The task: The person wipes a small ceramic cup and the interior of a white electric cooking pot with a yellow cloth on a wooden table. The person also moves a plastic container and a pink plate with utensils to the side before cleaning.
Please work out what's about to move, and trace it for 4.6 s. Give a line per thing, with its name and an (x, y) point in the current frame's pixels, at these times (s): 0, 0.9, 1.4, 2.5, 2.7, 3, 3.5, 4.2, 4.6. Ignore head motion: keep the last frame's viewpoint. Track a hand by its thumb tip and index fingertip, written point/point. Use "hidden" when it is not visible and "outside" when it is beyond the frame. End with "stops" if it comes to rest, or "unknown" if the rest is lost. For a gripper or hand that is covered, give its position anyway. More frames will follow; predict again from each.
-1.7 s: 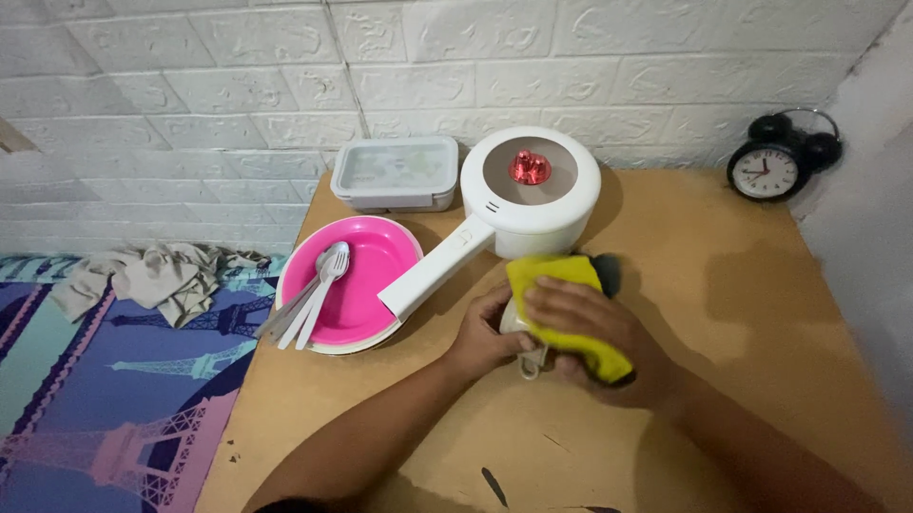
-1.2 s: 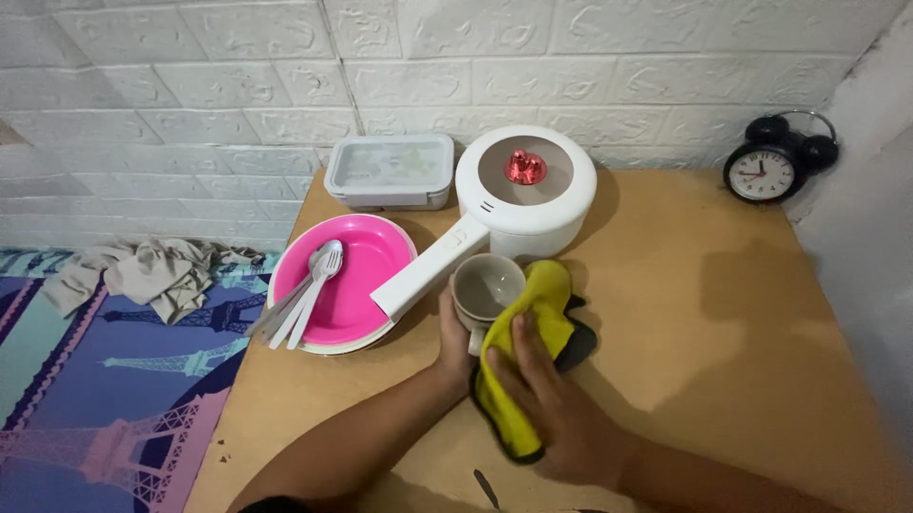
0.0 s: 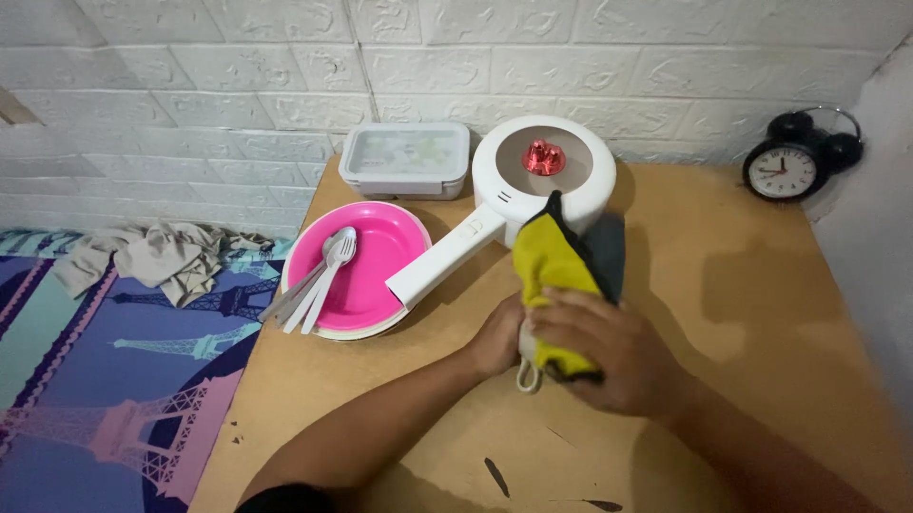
small beige ceramic cup: (531, 346) (524, 321) (520, 337) (553, 337) (543, 328) (521, 327) (557, 357) (538, 344) (530, 344)
yellow and dark grey cloth: (565, 282) (581, 310) (561, 308) (602, 330) (600, 326) (607, 272) (604, 320) (591, 287) (561, 305)
left hand: (514, 277)/(541, 280) (505, 279)/(537, 292) (498, 274)/(542, 297) (547, 346)/(555, 293) (527, 326)/(545, 276) (495, 303)/(531, 282) (556, 392)/(560, 322) (524, 313)/(557, 301) (505, 300)/(539, 267)
right hand: (545, 372)/(525, 328) (585, 353)/(541, 294) (567, 378)/(541, 308) (604, 317)/(571, 309) (604, 296)/(600, 313) (549, 405)/(547, 346) (574, 390)/(573, 389) (568, 359)/(563, 310) (546, 360)/(559, 301)

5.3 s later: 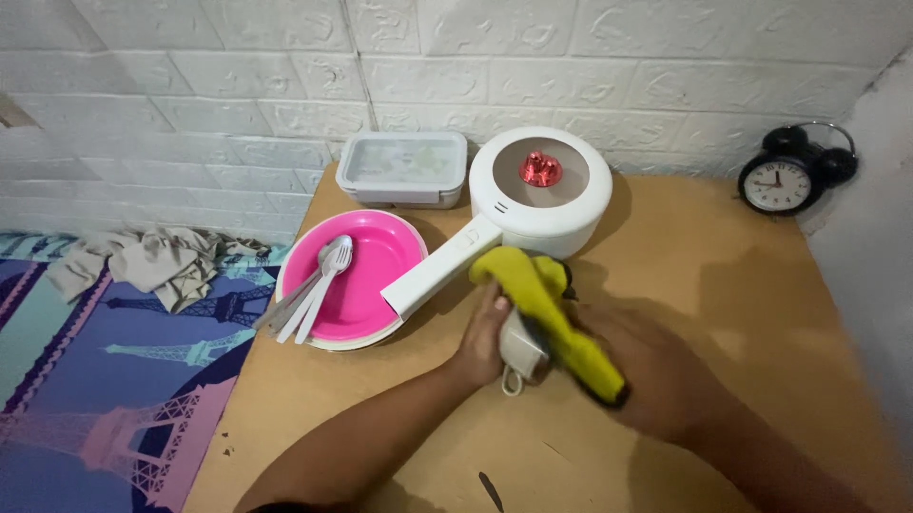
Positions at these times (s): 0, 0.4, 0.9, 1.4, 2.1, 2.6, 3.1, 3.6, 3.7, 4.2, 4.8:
small beige ceramic cup: (522, 345) (514, 343) (519, 347) (524, 356) (537, 353) (516, 360) (508, 306) (532, 354) (533, 353) (542, 349) (534, 348)
yellow and dark grey cloth: (549, 316) (554, 298) (541, 298) (530, 311) (533, 301) (524, 325) (589, 326) (552, 308) (521, 334) (564, 297) (553, 310)
left hand: (507, 300)/(533, 275) (491, 303)/(516, 282) (493, 319)/(515, 311) (488, 306)/(513, 300) (488, 299)/(506, 303) (510, 300)/(525, 311) (472, 281)/(507, 269) (519, 320)/(538, 325) (545, 345)/(553, 303) (532, 309)/(552, 321) (531, 303)/(553, 306)
right hand: (584, 377)/(564, 313) (580, 341)/(592, 366) (564, 342)/(563, 348) (552, 368)/(528, 294) (563, 328)/(554, 322) (532, 373)/(517, 291) (585, 369)/(572, 287) (557, 332)/(550, 340) (531, 381)/(520, 344) (571, 323)/(561, 326) (560, 343)/(547, 292)

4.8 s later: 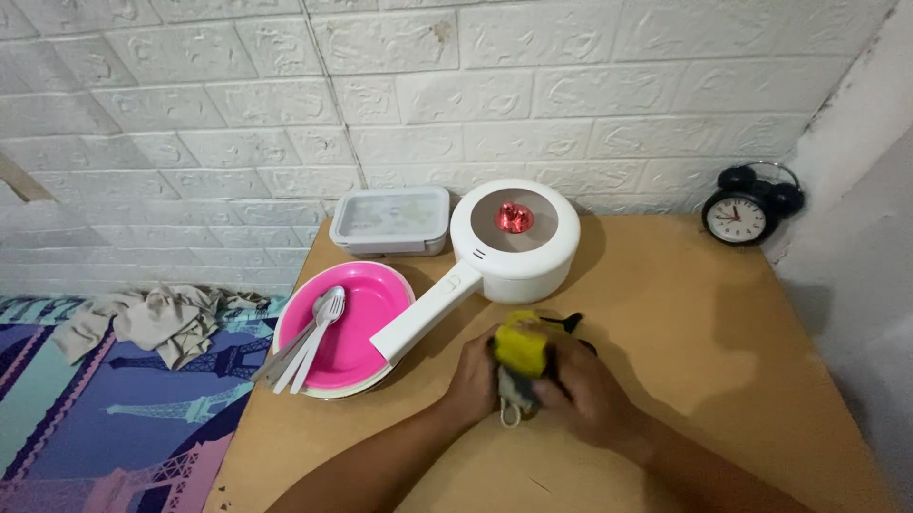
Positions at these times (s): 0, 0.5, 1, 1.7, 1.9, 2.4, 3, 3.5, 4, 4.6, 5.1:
small beige ceramic cup: (512, 389) hidden hidden (506, 372) (516, 385) (502, 366) (517, 405) (535, 406) (483, 344) (515, 365) (510, 376)
yellow and dark grey cloth: (525, 351) (519, 365) (512, 377) (548, 376) (559, 382) (564, 397) (526, 394) (544, 379) (503, 375) (576, 424) (563, 349)
left hand: (506, 345)/(528, 347) (521, 368)/(530, 340) (498, 341)/(521, 336) (485, 342)/(517, 335) (526, 401)/(523, 347) (502, 375)/(507, 325) (527, 397)/(534, 382) (525, 384)/(538, 387) (504, 372)/(505, 328) (523, 404)/(518, 331) (541, 391)/(534, 335)
right hand: (533, 382)/(519, 334) (523, 414)/(504, 365) (511, 427)/(488, 393) (515, 436)/(511, 398) (519, 435)/(517, 398) (571, 383)/(538, 361) (544, 398)/(527, 340) (566, 381)/(539, 326) (516, 432)/(516, 364) (562, 373)/(555, 366) (534, 405)/(545, 393)

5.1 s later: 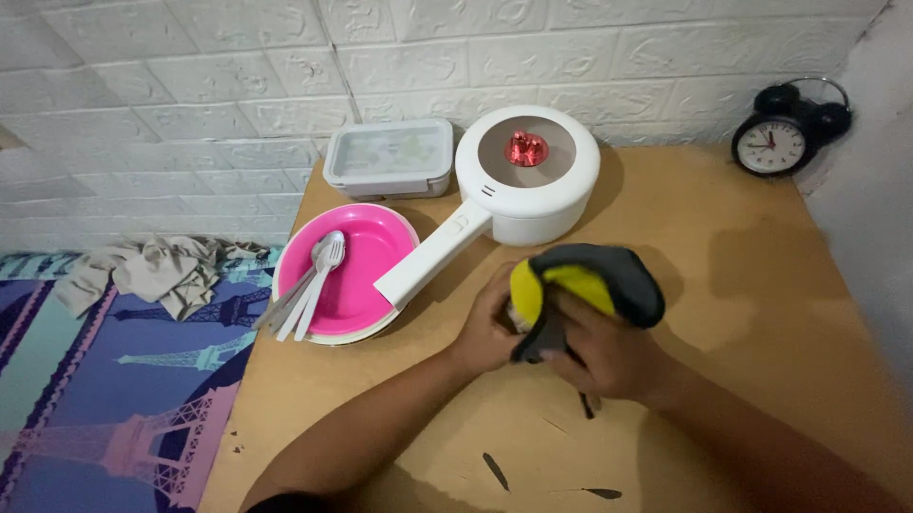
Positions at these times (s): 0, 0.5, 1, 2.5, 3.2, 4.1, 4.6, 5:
small beige ceramic cup: (519, 318) (530, 310) (540, 301) (530, 303) (552, 290) (534, 288) (528, 285) (536, 291)
yellow and dark grey cloth: (578, 289) (534, 288) (576, 304) (560, 330) (609, 302) (581, 289) (578, 318) (580, 329)
left hand: (553, 333)/(546, 275) (553, 334)/(537, 269) (547, 318)/(537, 270) (549, 320)/(525, 282) (570, 334)/(544, 275) (528, 289)/(540, 265) (530, 319)/(523, 261) (546, 330)/(535, 269)
right hand: (545, 347)/(557, 335) (554, 338)/(524, 303) (578, 293)/(568, 265) (567, 315)/(558, 279) (604, 271)/(601, 255) (590, 287)/(597, 288) (578, 286)/(580, 269) (592, 279)/(597, 284)

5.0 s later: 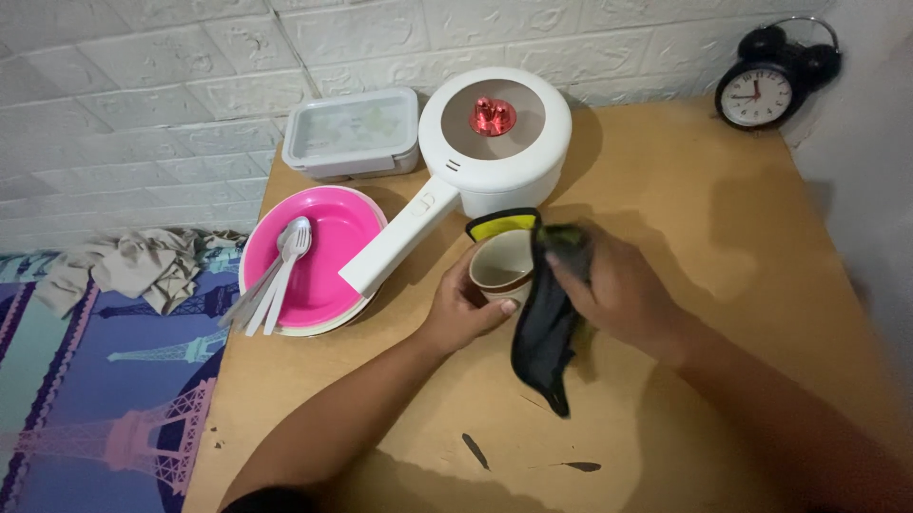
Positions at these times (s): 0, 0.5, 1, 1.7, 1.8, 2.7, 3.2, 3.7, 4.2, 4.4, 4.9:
small beige ceramic cup: (504, 268) (492, 256) (506, 272) (487, 263) (493, 261) (485, 245) (488, 260) (492, 276) (496, 294) (506, 305) (499, 278)
yellow and dark grey cloth: (549, 305) (548, 294) (562, 287) (536, 276) (547, 284) (515, 304) (508, 315) (515, 314) (531, 319) (535, 345) (574, 269)
left hand: (515, 308)/(503, 245) (497, 287)/(488, 242) (514, 307)/(501, 247) (486, 274)/(494, 251) (501, 288)/(493, 250) (483, 274)/(469, 234) (497, 276)/(488, 227) (522, 292)/(499, 234) (535, 323)/(512, 249) (529, 351)/(529, 279) (527, 313)/(502, 242)
right hand: (559, 252)/(565, 258) (551, 267)/(548, 253) (555, 257)/(565, 251) (555, 275)/(535, 230) (564, 260)/(549, 225) (505, 331)/(506, 291) (524, 316)/(512, 239) (547, 292)/(540, 284) (513, 332)/(520, 323) (522, 346)/(557, 359) (605, 229)/(584, 231)

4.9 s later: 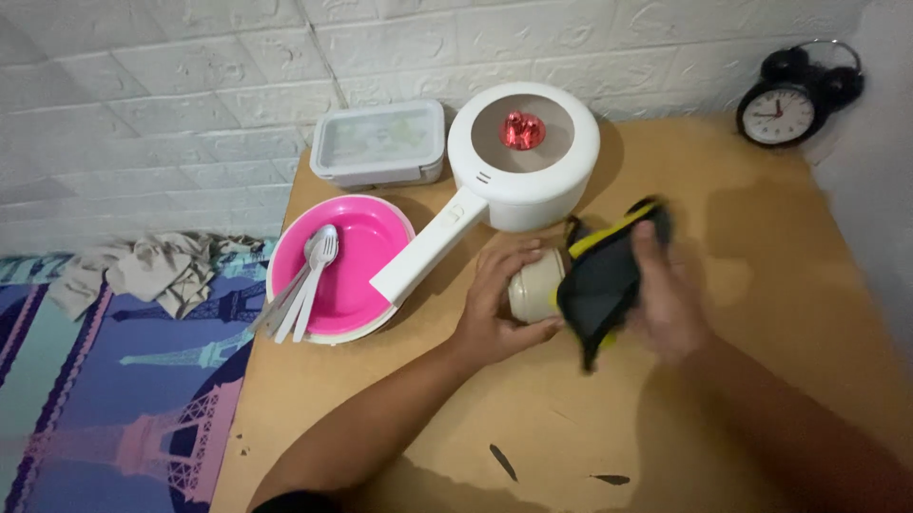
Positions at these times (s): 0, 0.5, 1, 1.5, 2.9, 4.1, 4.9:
small beige ceramic cup: (536, 286) (531, 292) (527, 302) (524, 311) hidden (518, 259) (562, 268)
yellow and dark grey cloth: (605, 279) (555, 299) (548, 298) (561, 320) (562, 347) (571, 398) (611, 405)
left hand: (564, 321)/(541, 251) (555, 332)/(509, 279) (558, 323)/(534, 267) (555, 326)/(530, 280) (541, 318)/(531, 264) (506, 282)/(485, 212) (512, 272)/(560, 259)
right hand: (637, 240)/(614, 242) (565, 304)/(569, 286) (561, 344)/(539, 325) (551, 313)/(552, 303) (557, 342)/(530, 283) (581, 377)/(567, 350) (550, 342)/(580, 215)

